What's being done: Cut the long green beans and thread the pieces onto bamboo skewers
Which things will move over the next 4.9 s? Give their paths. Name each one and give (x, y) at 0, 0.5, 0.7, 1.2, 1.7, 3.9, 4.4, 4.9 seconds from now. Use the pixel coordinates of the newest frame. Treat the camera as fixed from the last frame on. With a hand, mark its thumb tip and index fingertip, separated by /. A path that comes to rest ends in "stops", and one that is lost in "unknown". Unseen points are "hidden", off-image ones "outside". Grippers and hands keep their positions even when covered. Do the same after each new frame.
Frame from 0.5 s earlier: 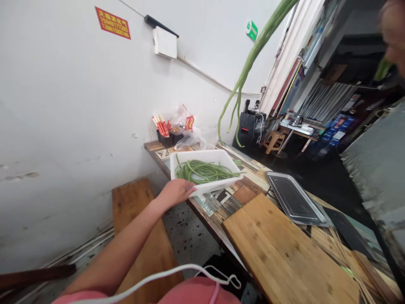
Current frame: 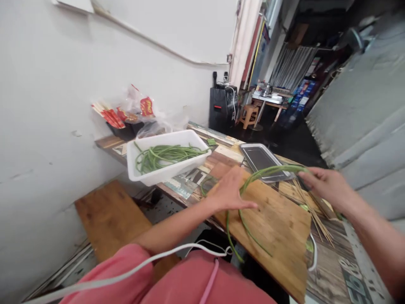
bunch of long green beans: (248, 181) (230, 185) (220, 186) (224, 189) (225, 190) (235, 193) (234, 193) (229, 191)
left hand: (255, 208)/(243, 166) (226, 187)/(229, 178) (213, 187)/(220, 179) (260, 201)/(265, 194) (272, 204)/(270, 206) (218, 146)/(214, 144) (217, 144)/(213, 143) unknown

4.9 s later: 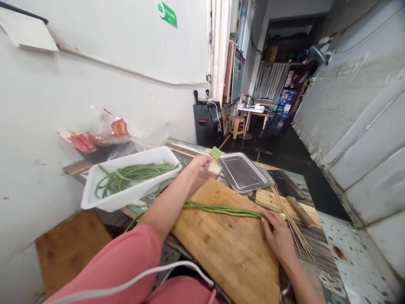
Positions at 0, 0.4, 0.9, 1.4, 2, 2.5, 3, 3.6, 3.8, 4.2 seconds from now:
bunch of long green beans: (199, 206) (195, 207) (195, 207) (199, 206) (193, 210) (187, 210) stops
bamboo skewer with green bean pieces: hidden (237, 203) (255, 233) (258, 228) (276, 229) (264, 225) (259, 223) stops
right hand: (264, 219)/(261, 211) (274, 220)/(272, 205) (288, 243)/(282, 238) (289, 240)/(283, 237) (292, 276)/(290, 274) (284, 265)/(280, 261) (278, 262)/(276, 260) (279, 260)/(280, 263) (276, 258)/(277, 258) (281, 252)/(280, 255)

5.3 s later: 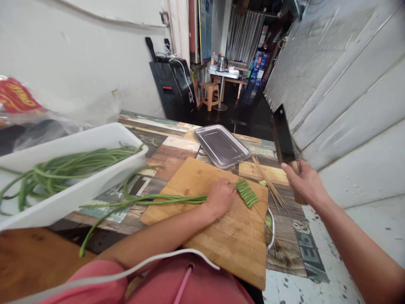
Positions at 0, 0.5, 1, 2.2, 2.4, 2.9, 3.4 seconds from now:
bunch of long green beans: (163, 199) (162, 200) (161, 200) (162, 200) (163, 198) (167, 193) (177, 191)
dark cleaver with wooden handle: (286, 148) (262, 201) (260, 203) (256, 205) (255, 205) (288, 207) (291, 217)
right hand: (284, 163)/(288, 164) (282, 227)/(281, 229) (281, 227)/(277, 227) (277, 229)/(273, 234) (275, 226)/(273, 230) (308, 244)/(316, 255) (309, 254)/(309, 259)

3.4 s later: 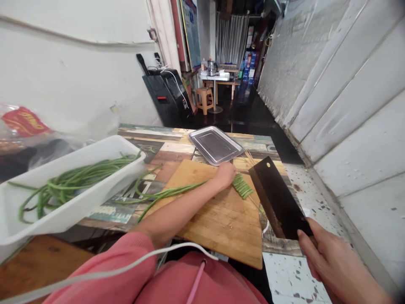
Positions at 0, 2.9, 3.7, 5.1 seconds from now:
dark cleaver with wooden handle: (280, 200) (272, 214) (243, 189) (275, 191)
right hand: (295, 230)/(298, 235) (287, 246)/(287, 249) (258, 207)/(258, 211) (286, 218)/(292, 231)

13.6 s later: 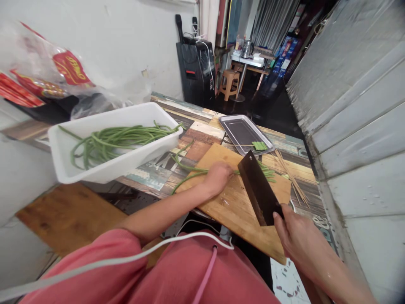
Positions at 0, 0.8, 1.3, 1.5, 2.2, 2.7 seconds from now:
bunch of long green beans: (199, 172) (199, 172) (211, 188) (217, 184) (208, 180) (203, 181)
dark cleaver with wooden handle: (261, 191) (254, 188) (319, 185) (319, 201) (296, 210) (269, 204)
left hand: (235, 174)/(232, 178) (233, 175)/(231, 180) (253, 196)/(250, 201) (258, 186)/(254, 190) (242, 186)/(239, 180) (236, 182)/(232, 184)
right hand: (276, 214)/(273, 215) (271, 208)/(268, 216) (330, 223)/(335, 238) (331, 238)/(338, 254) (315, 247)/(312, 251) (288, 233)/(283, 235)

